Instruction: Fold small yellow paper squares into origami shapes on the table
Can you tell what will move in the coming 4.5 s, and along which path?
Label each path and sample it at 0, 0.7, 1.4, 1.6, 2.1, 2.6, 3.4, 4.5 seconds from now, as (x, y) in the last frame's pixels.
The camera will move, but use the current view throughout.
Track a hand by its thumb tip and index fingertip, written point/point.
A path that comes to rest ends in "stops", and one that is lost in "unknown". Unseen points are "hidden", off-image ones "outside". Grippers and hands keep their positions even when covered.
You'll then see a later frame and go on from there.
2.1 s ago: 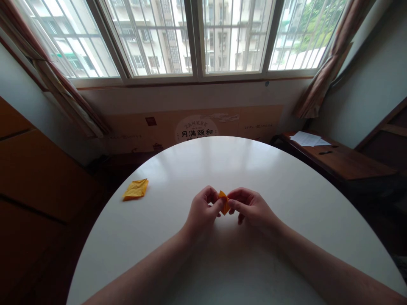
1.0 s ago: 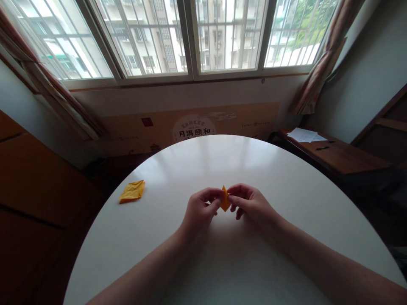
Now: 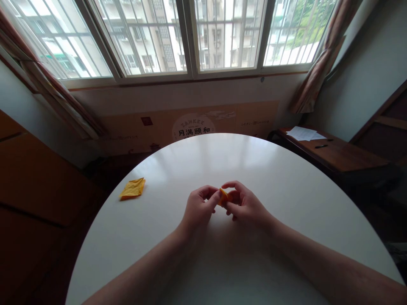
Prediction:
small folded yellow origami paper: (224, 197) (224, 199) (224, 198) (224, 199) (224, 198) (227, 194) (228, 190) (226, 202)
right hand: (221, 203)/(221, 190) (223, 206)/(223, 194) (222, 204)/(226, 198) (222, 202)/(226, 198) (224, 203)/(225, 200) (227, 196)/(226, 190) (230, 187)/(231, 192) (224, 200)/(225, 203)

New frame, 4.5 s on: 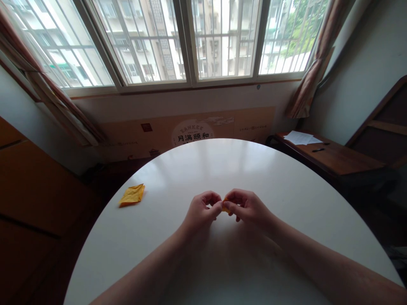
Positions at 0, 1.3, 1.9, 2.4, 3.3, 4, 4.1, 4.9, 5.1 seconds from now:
small folded yellow origami paper: (225, 206) (230, 203) (225, 204) (224, 196) (224, 198) (227, 204) (227, 204) (230, 209) (229, 209)
right hand: (223, 204)/(224, 207) (232, 199)/(232, 202) (226, 201)/(225, 204) (226, 200)/(225, 204) (225, 204)/(228, 209) (225, 202)/(227, 205) (227, 203)/(229, 205) (232, 210)/(232, 213) (233, 211)/(232, 213)

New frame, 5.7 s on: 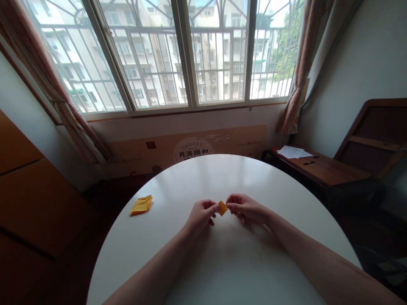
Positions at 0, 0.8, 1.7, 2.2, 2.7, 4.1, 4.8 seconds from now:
small folded yellow origami paper: (222, 208) (222, 209) (228, 194) (228, 191) (221, 199) (219, 209) (221, 219)
left hand: (221, 206)/(220, 210) (223, 206)/(222, 210) (216, 196)/(213, 211) (221, 201)/(219, 219) (220, 201)/(224, 215) (221, 208)/(222, 214) (225, 215)/(223, 222)
right hand: (227, 206)/(228, 207) (226, 210)/(227, 213) (233, 197)/(234, 197) (234, 194)/(236, 195) (226, 200)/(228, 202) (222, 212)/(224, 215) (225, 222)/(222, 222)

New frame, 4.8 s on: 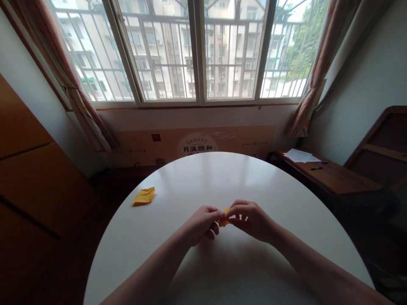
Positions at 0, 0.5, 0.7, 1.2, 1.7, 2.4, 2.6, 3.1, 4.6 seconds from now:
small folded yellow origami paper: (225, 219) (228, 226) (230, 225) (232, 222) (231, 223) (233, 235) (233, 233) (232, 235) (232, 239)
left hand: (229, 215)/(226, 222) (221, 223)/(226, 222) (225, 230)/(233, 234) (221, 233)/(233, 238) (222, 236)/(234, 243) unknown
right hand: (228, 222)/(226, 222) (232, 225)/(232, 227) (233, 228)/(232, 227) (238, 228)/(232, 227) (237, 229)/(231, 228) (245, 236)/(235, 237) (241, 239)/(234, 239) (238, 240)/(233, 242) (236, 241)/(234, 243)

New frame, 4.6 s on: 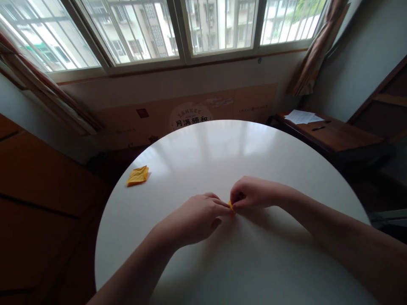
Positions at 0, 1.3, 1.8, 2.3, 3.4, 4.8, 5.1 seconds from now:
left hand: (220, 220)/(237, 221) (216, 211)/(233, 219) (218, 214)/(237, 217) (216, 212)/(234, 218) (227, 226)/(236, 210) (232, 231)/(237, 208) (231, 229)/(237, 209)
right hand: (235, 209)/(233, 210) (234, 203)/(234, 207) (235, 202)/(234, 207) (236, 199)/(234, 199) (235, 196)/(237, 197) (242, 198)/(238, 207) (247, 200)/(244, 210)

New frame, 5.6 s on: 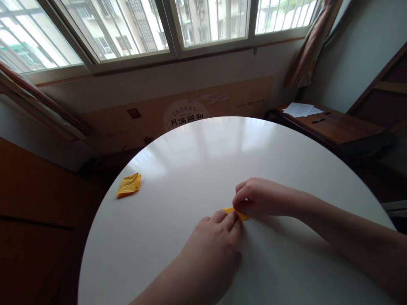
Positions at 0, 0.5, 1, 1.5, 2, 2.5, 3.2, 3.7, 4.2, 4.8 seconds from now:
small folded yellow origami paper: (235, 213) (241, 221) (236, 218) (239, 227) (242, 222) (233, 204) (229, 200) (233, 198) (231, 196) (230, 193)
left hand: (239, 253)/(248, 224) (234, 226)/(244, 230) (218, 215)/(227, 214) (230, 227)/(237, 227) (230, 227)/(236, 229) (234, 233)/(241, 227) (235, 231)/(241, 212) (234, 225)/(236, 211) (230, 212)/(234, 208) (225, 208)/(231, 195)
right hand: (241, 206)/(238, 214) (242, 199)/(238, 203) (246, 216)/(240, 216) (250, 230)/(250, 222) (250, 229)/(243, 225) (242, 202)/(239, 204) (237, 199)/(235, 199) (232, 192)/(232, 193) (237, 194)/(234, 195) (235, 191)/(234, 194)

